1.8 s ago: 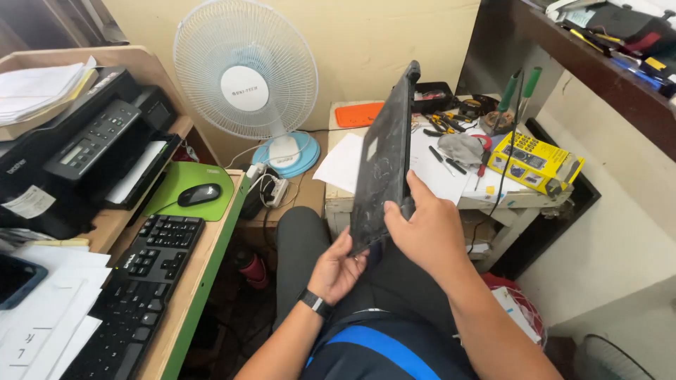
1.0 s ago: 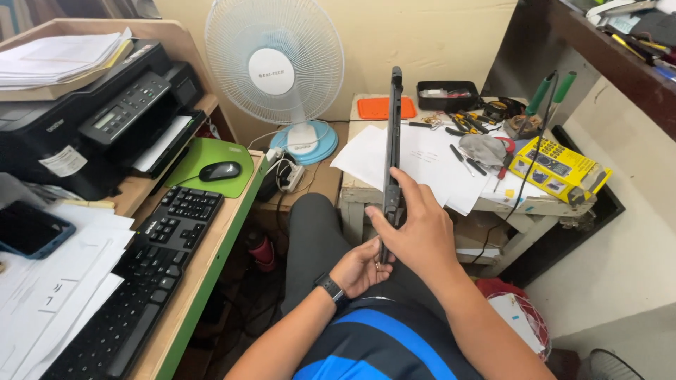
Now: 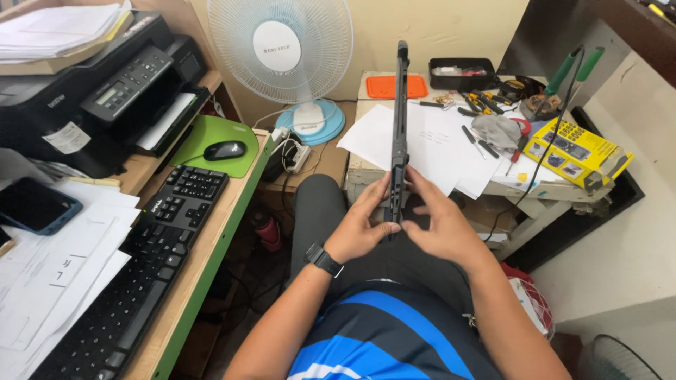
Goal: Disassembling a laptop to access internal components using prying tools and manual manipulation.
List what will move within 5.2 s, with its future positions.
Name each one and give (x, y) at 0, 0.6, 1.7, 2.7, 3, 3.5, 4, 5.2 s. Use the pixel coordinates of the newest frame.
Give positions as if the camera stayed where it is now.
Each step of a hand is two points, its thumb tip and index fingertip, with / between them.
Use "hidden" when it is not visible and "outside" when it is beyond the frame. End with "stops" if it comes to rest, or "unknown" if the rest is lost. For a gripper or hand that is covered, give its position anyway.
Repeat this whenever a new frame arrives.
black laptop base: (399, 137) (408, 137) (405, 136) (351, 159) (352, 167) (400, 172) (426, 166) (409, 178)
left hand: (401, 226)/(389, 172) (406, 226)/(398, 173) (406, 216)/(396, 166) (356, 195)/(339, 178) (344, 203)/(334, 185) (332, 193)/(344, 181) (353, 198)/(347, 169) (367, 226)/(345, 192)
right hand: (404, 223)/(410, 165) (404, 240)/(417, 176) (402, 234)/(411, 174) (409, 210)/(407, 198) (405, 203)/(404, 192) (447, 163)/(431, 159) (436, 168)/(432, 162) (380, 218)/(376, 214)

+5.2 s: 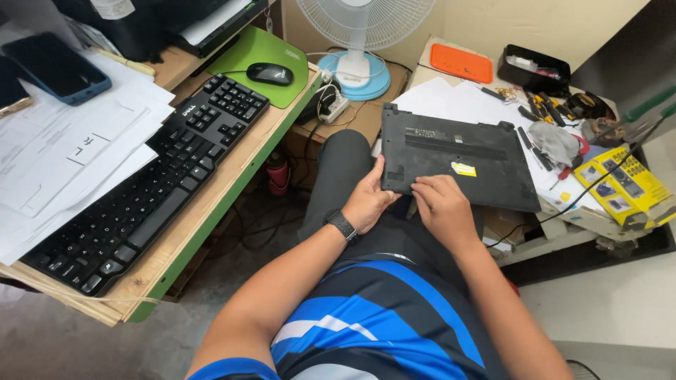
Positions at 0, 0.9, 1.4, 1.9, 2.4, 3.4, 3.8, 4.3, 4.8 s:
black laptop base: (457, 160) (453, 160) (453, 161) (455, 159) (455, 160) (456, 160) (456, 160) (458, 161) (464, 147)
left hand: (394, 196)/(381, 155) (394, 193)/(383, 154) (392, 179)/(381, 151) (391, 179)/(382, 150) (394, 181)/(383, 157) (391, 182)/(382, 161) (391, 181)/(382, 161) (388, 183)/(382, 161) (387, 169)/(384, 158)
right hand: (416, 192)/(412, 187) (407, 187)/(394, 164) (407, 188)/(392, 167) (412, 183)/(402, 158) (409, 194)/(403, 172) (406, 198)/(402, 177) (406, 198)/(402, 177) (407, 197)/(404, 176) (408, 184)/(408, 165)

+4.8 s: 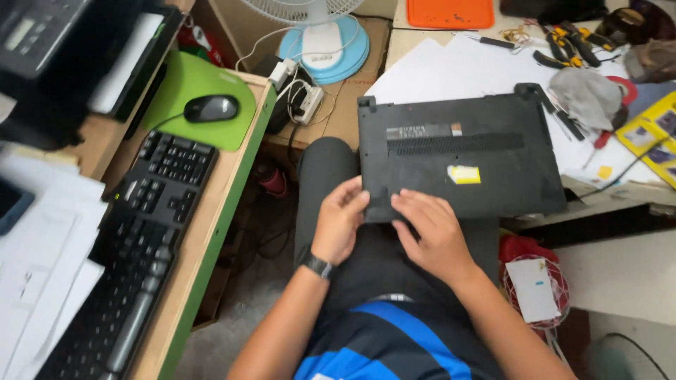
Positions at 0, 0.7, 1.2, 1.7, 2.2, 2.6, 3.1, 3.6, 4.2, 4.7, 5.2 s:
black laptop base: (457, 156) (457, 148) (461, 149) (453, 157) (462, 141) (453, 163) (456, 172) (472, 178) (453, 159) (454, 154) (462, 173)
left hand: (371, 195)/(367, 178) (356, 176)/(358, 176) (353, 169)/(357, 170) (351, 174)/(352, 175) (339, 157)/(340, 153) (336, 159)/(335, 158) (342, 167)/(331, 164) (342, 174)/(331, 173) (341, 169)/(317, 165) (333, 158)/(325, 149) (343, 170)/(321, 167)
right hand: (394, 220)/(389, 202) (425, 126)/(431, 109) (430, 123)/(436, 111) (541, 134)/(573, 115) (591, 132)/(640, 107) (568, 180)/(586, 156) (576, 183)/(609, 158) (408, 178)/(410, 166) (391, 145)/(385, 138) (428, 142)/(413, 97) (418, 164)/(404, 136)

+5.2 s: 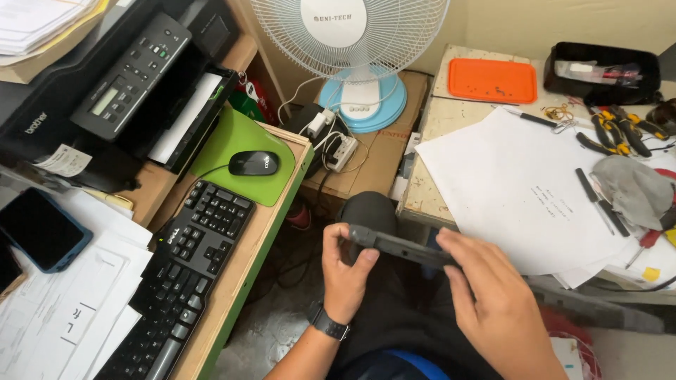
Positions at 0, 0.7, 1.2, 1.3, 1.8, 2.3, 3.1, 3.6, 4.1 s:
black laptop base: (496, 280) (491, 293) (496, 287) (493, 282) (451, 251) (455, 255) (463, 260) (440, 258) (440, 253)
left hand: (374, 249)/(353, 239) (367, 276)/(346, 261) (369, 266)/(349, 255) (371, 259)/(349, 248) (377, 220)/(352, 225) (378, 224)/(351, 227) (381, 229)/(352, 237) (377, 235)/(349, 237) (392, 246)/(358, 256)
right hand: (451, 267)/(440, 238) (443, 301)/(437, 266) (449, 283)/(444, 259) (449, 275)/(445, 251) (454, 233)/(447, 211) (455, 238)/(449, 214) (460, 242)/(454, 218) (455, 247)/(442, 229) (434, 249)/(436, 229)

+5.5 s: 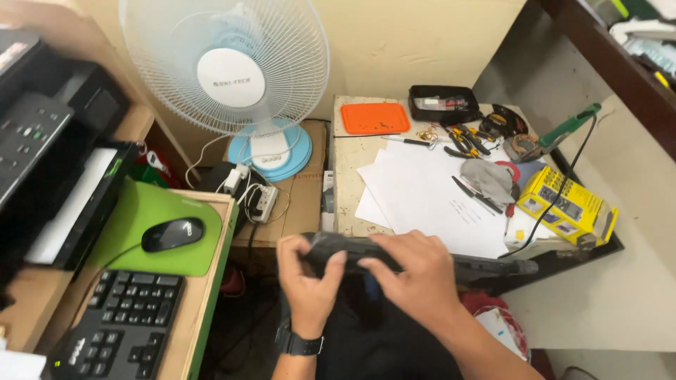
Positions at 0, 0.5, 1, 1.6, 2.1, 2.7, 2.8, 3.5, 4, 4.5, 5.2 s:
black laptop base: (417, 262) (405, 257) (387, 264) (398, 255) (391, 251) (384, 254) (387, 254) (394, 253) stops
black-handled metal prying tool: (465, 189) (465, 189) (465, 189) hidden hidden (346, 206) (345, 208) (347, 209) (341, 208) stops
left hand: (336, 253)/(312, 254) (324, 249)/(292, 251) (310, 242)/(282, 246) (320, 237)/(290, 232) (332, 223)/(296, 231) (326, 227)/(293, 239) (326, 229)/(293, 240) (332, 230)/(294, 237) stops
right hand: (360, 259)/(371, 241) (357, 253)/(357, 233) (503, 169)/(492, 162) (479, 194)/(468, 187) (489, 233)/(460, 222) (317, 219)/(325, 205) (315, 219)/(324, 207) (313, 215)/(330, 212) (305, 212)/(319, 213) (306, 213)/(313, 215) (311, 215)/(314, 215)

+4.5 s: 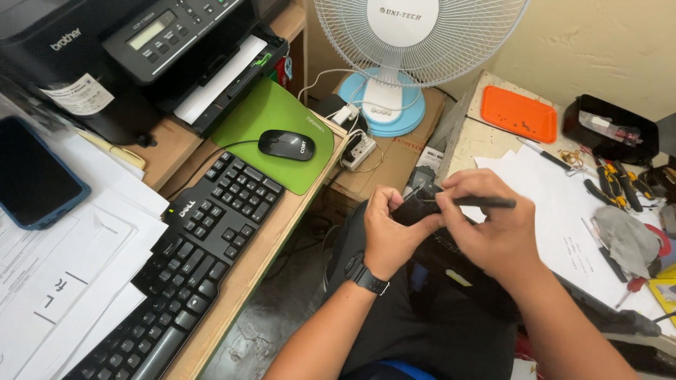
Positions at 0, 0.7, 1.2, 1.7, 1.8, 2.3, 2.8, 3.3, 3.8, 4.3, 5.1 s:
black laptop base: (505, 274) (507, 275) (508, 276) (510, 277) (512, 277) (509, 277) (509, 278) (512, 282) (512, 283) (520, 279) (527, 265)
black-handled metal prying tool: (478, 202) (478, 201) (473, 207) (488, 200) (495, 193) (480, 198) (459, 216) (462, 200) (465, 194) (562, 211) (515, 190)
left hand: (443, 218)/(398, 206) (445, 221)/(398, 210) (443, 220)/(397, 209) (447, 223)/(399, 209) (448, 219)/(401, 206) (448, 216)/(402, 204) (440, 213)/(398, 207) (443, 218)/(398, 207) (442, 217)/(398, 207) (444, 215)/(405, 206) (429, 179)/(426, 167)
right hand: (444, 192)/(454, 198) (447, 197)/(455, 200) (442, 204)/(450, 205) (451, 200)/(462, 196) (454, 197)/(469, 192) (450, 193)/(459, 193) (435, 202)/(439, 208) (438, 202)/(440, 199) (436, 200)/(443, 199) (500, 207)/(522, 203) (479, 187)/(486, 183)

